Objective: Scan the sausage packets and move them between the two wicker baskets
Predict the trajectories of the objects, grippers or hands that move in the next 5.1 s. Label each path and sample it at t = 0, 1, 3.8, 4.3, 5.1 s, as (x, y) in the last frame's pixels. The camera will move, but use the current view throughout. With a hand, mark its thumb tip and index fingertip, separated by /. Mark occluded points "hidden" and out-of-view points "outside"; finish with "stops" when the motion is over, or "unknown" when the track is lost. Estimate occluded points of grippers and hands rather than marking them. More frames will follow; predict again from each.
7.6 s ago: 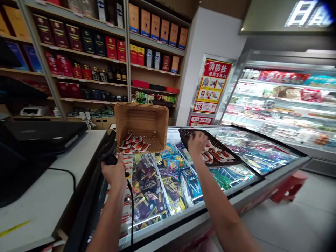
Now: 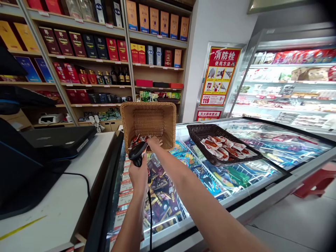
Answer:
black handheld barcode scanner: (138, 152) (171, 156) (166, 155) stops
left hand: (147, 153)/(143, 160) (179, 163)/(170, 168) (174, 162)/(166, 165) unknown
right hand: (148, 138)/(149, 138) (196, 147)/(196, 152) (192, 148)/(189, 150) stops

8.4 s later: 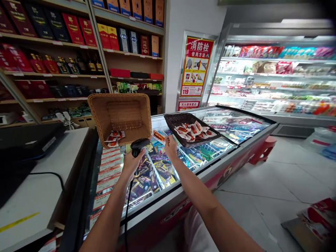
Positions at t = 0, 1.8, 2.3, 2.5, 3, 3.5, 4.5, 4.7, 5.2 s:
black handheld barcode scanner: (139, 145) (120, 142) (86, 152) (90, 150) (119, 143) (135, 143) (142, 144) (142, 144) (137, 144)
red and white sausage packet: (159, 137) (190, 126) hidden hidden hidden hidden hidden hidden hidden
red and white sausage packet: hidden hidden hidden hidden (149, 137) (160, 135) (160, 136) (161, 136) (167, 133)
left hand: (146, 150)/(139, 155) (131, 143)/(125, 150) (98, 148)/(98, 154) (100, 147)/(102, 153) (129, 146)/(125, 152) (144, 148)/(136, 153) (149, 149)/(142, 154) (149, 149)/(142, 155) (145, 148)/(138, 154)
right hand: (166, 138)/(164, 141) (196, 125)/(195, 125) (121, 136)/(123, 140) (118, 135)/(119, 138) (158, 137)/(156, 139) (169, 135)/(169, 138) (169, 135)/(168, 138) (169, 135)/(169, 138) (177, 132)/(175, 134)

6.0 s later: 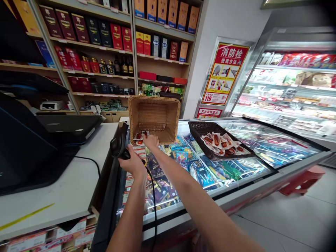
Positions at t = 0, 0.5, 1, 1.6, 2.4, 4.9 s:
black handheld barcode scanner: (119, 143) (141, 141) (170, 147) (171, 147) (166, 145) (172, 148)
red and white sausage packet: hidden (163, 136) (186, 142) (186, 143) (222, 130) hidden
red and white sausage packet: hidden hidden (147, 139) (147, 139) (147, 139) (199, 144)
left hand: (134, 144)/(133, 145) (148, 143)/(147, 147) (178, 153)/(169, 157) (178, 154)/(169, 157) (175, 150)/(165, 154) (180, 154)/(171, 158)
right hand: (142, 135)/(146, 140) (166, 134)/(167, 139) (193, 140)/(192, 146) (193, 141)/(193, 147) (230, 134)/(225, 135) (201, 145)/(199, 145)

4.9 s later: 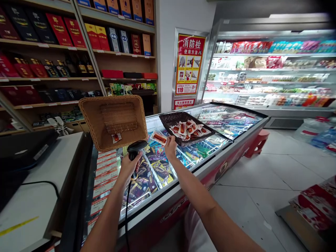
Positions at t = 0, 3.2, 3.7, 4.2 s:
red and white sausage packet: (117, 137) (161, 140) stops
right hand: (169, 137)/(167, 139) (163, 145)/(164, 143) stops

